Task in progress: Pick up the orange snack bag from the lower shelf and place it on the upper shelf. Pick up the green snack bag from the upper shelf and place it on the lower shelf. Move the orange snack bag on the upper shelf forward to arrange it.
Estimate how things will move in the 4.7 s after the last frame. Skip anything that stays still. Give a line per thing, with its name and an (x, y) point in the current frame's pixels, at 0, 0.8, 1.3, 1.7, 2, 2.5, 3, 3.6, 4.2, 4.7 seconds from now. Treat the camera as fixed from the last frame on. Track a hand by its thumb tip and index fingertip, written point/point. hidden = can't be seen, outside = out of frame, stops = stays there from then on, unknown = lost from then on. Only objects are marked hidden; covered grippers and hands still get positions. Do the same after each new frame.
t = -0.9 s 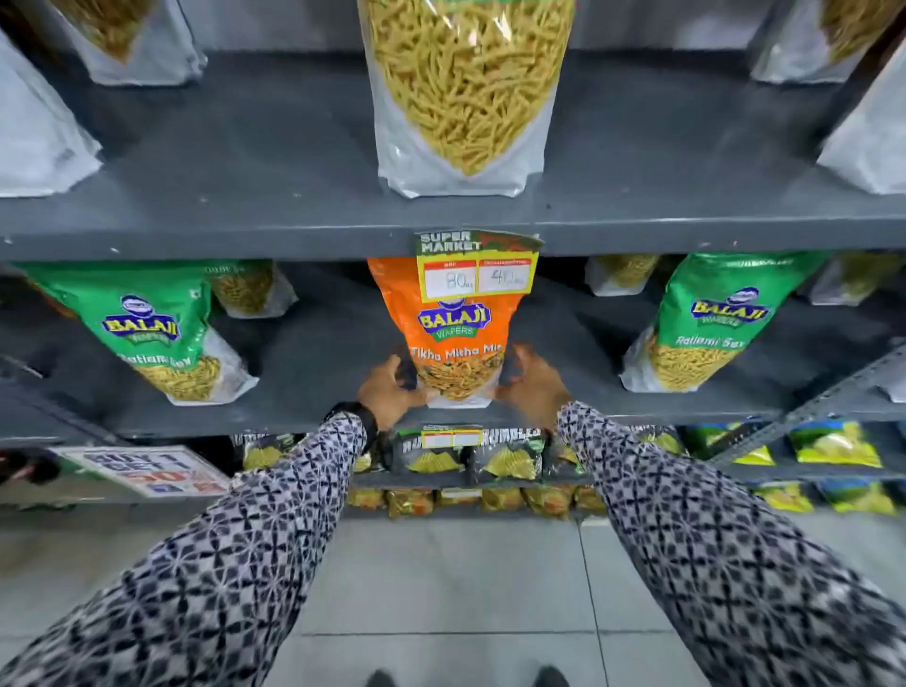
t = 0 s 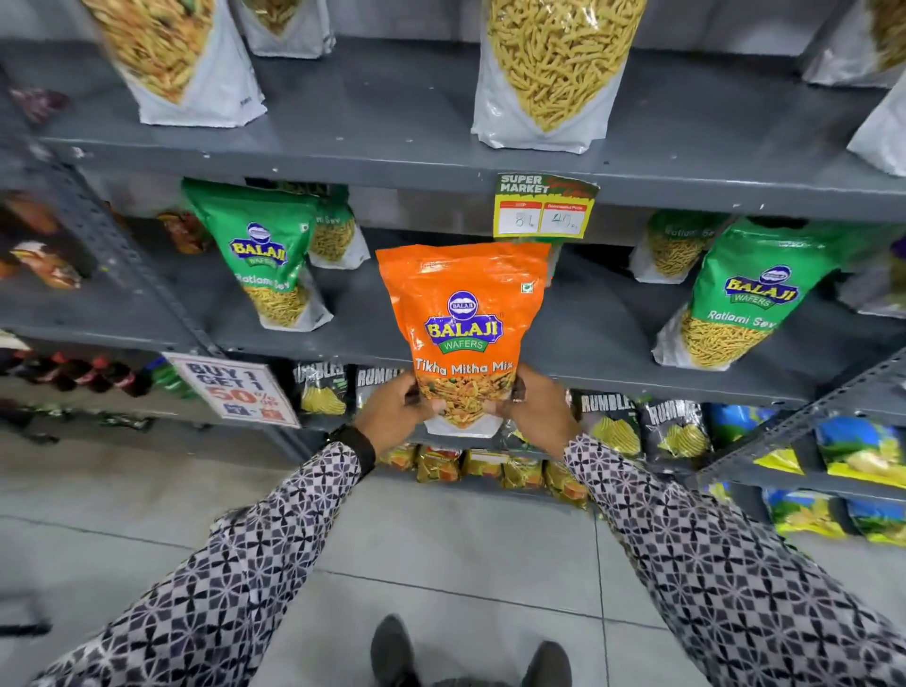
orange Balaji Tikha Mitha Mix bag: (463, 337) outside outside stops
green Balaji Ratlami Sev bag: (555, 50) (555, 50) (555, 50) (555, 50) outside outside (514, 294) (513, 282) stops
left hand: (445, 400)/(439, 389) (311, 56)/outside (327, 38)/(304, 15) (368, 19)/outside (535, 69)/outside (554, 132)/(515, 45) (493, 358)/(466, 308) (493, 335)/(474, 297) (481, 316)/(458, 281) (343, 98)/(306, 58)
right hand: (480, 406)/(492, 378) (409, 65)/outside (397, 55)/(393, 8) (488, 50)/outside (593, 51)/outside (630, 132)/(671, 65) (526, 359)/(552, 335) (522, 333)/(547, 310) (538, 324)/(555, 299) (452, 100)/(477, 44)

